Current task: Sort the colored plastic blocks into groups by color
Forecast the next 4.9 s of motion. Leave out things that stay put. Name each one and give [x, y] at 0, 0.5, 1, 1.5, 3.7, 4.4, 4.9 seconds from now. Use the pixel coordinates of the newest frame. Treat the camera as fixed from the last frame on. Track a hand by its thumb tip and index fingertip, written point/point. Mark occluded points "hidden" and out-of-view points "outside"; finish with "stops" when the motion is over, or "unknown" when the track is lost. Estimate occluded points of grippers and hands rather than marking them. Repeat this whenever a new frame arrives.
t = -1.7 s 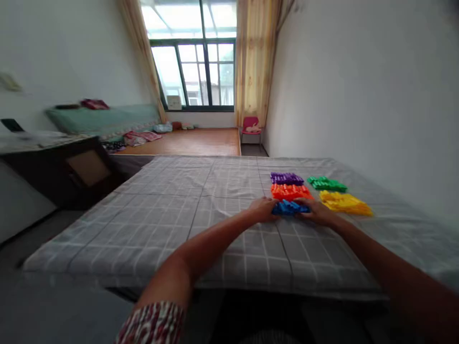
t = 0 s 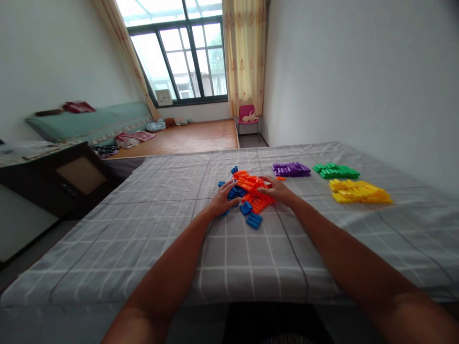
bunch of blue blocks: [237, 195] [237, 196] [224, 194] [197, 200] stops
bunch of orange blocks: [254, 189] [253, 192] [241, 188] [204, 178] stops
bunch of purple blocks: [291, 170] [291, 170] [291, 170] [284, 170] [219, 181] [212, 181] [213, 180]
bunch of yellow blocks: [359, 193] [359, 193] [359, 193] [359, 193] [348, 190] [249, 186] [249, 186]
left hand: [241, 199]/[239, 184] [252, 210]/[255, 195] [222, 188]/[225, 186] [261, 230]/[267, 220] [235, 193]/[236, 194] [237, 194]/[240, 187] [236, 195]/[242, 190]
right hand: [258, 189]/[257, 178] [263, 198]/[262, 185] [272, 168]/[272, 162] [279, 160]/[280, 160] [361, 202]/[347, 180] [291, 160]/[290, 154] unknown

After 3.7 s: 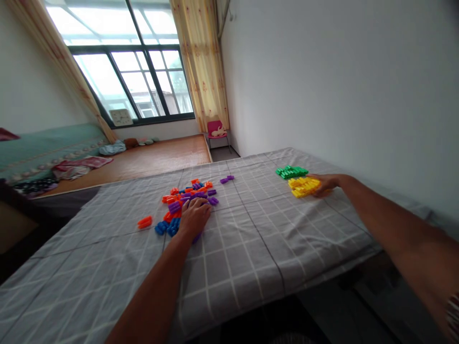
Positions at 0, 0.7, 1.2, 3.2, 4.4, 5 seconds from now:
bunch of blue blocks: [169, 226] [169, 226] [169, 226] [164, 241] [174, 241] [173, 243]
bunch of orange blocks: [176, 201] [176, 201] [176, 201] [178, 215] hidden [191, 214]
bunch of purple blocks: [192, 200] [184, 200] [187, 198] [174, 223] [203, 221] [205, 221]
bunch of yellow blocks: [304, 186] [223, 199] [223, 199] [191, 214] [208, 208] [212, 211]
bunch of green blocks: [292, 173] [292, 173] hidden [189, 207] [226, 212] [226, 212]
left hand: [210, 209]/[212, 209] [212, 210]/[215, 202] [212, 210]/[217, 204] [167, 203]/[169, 204] unknown
right hand: [314, 195]/[303, 179] [256, 168]/[255, 164] unknown

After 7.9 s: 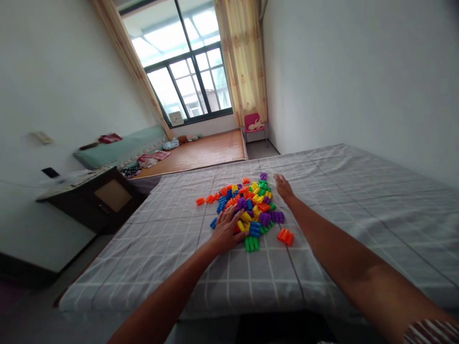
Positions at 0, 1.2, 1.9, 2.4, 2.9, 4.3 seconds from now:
bunch of blue blocks: [228, 202] [221, 213] stops
bunch of purple blocks: [252, 210] [236, 216] stops
bunch of yellow blocks: [250, 208] [233, 210] stops
left hand: [246, 233]/[244, 211] [291, 260]/[301, 250] [282, 230]/[287, 223] [213, 194]/[212, 192] [208, 188]/[217, 189] unknown
right hand: [277, 175]/[273, 175] [323, 186]/[322, 182] [324, 187]/[323, 182] [326, 187]/[325, 182] [322, 184]/[320, 180] [268, 187]/[263, 188]

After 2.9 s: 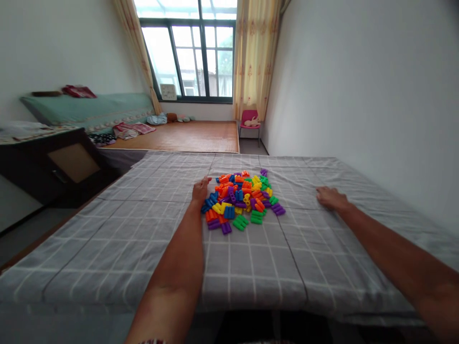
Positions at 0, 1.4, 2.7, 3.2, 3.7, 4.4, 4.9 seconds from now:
yellow block: hidden hidden hidden hidden [256, 186] [254, 186] [285, 177]
right hand: [316, 191]/[313, 186] [270, 184]/[264, 185] [269, 186]/[263, 187] [270, 186]/[264, 187] [273, 184]/[268, 183] [253, 198]/[252, 191] [285, 180]/[283, 175]

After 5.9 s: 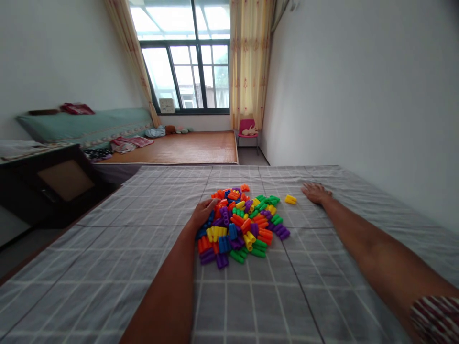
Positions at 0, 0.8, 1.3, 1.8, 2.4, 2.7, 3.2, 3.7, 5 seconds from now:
yellow block: [290, 200] [295, 197] [300, 198] [288, 183] stops
yellow block: hidden hidden hidden hidden hidden [254, 190] [276, 194] [274, 194] [296, 187]
right hand: [302, 188]/[304, 183] [302, 200]/[294, 190] [296, 202]/[296, 196] [285, 187]/[289, 182] [243, 206]/[238, 201] [257, 195]/[256, 191] [287, 191]/[284, 187] [275, 195]/[276, 193] [301, 192]/[297, 185]

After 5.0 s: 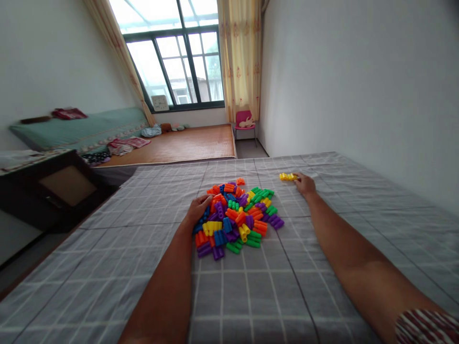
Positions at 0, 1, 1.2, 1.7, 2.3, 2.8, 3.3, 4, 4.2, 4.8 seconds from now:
green block: [268, 192] [266, 189] [268, 188] [273, 182] [315, 180] stops
left hand: [214, 198]/[216, 199] [193, 191]/[196, 191] stops
right hand: [297, 181]/[293, 175] [269, 193]/[263, 189] [271, 191]/[267, 188] [277, 186]/[274, 180] [316, 183]/[318, 179] [313, 182]/[314, 179] [297, 174]/[298, 172] unknown

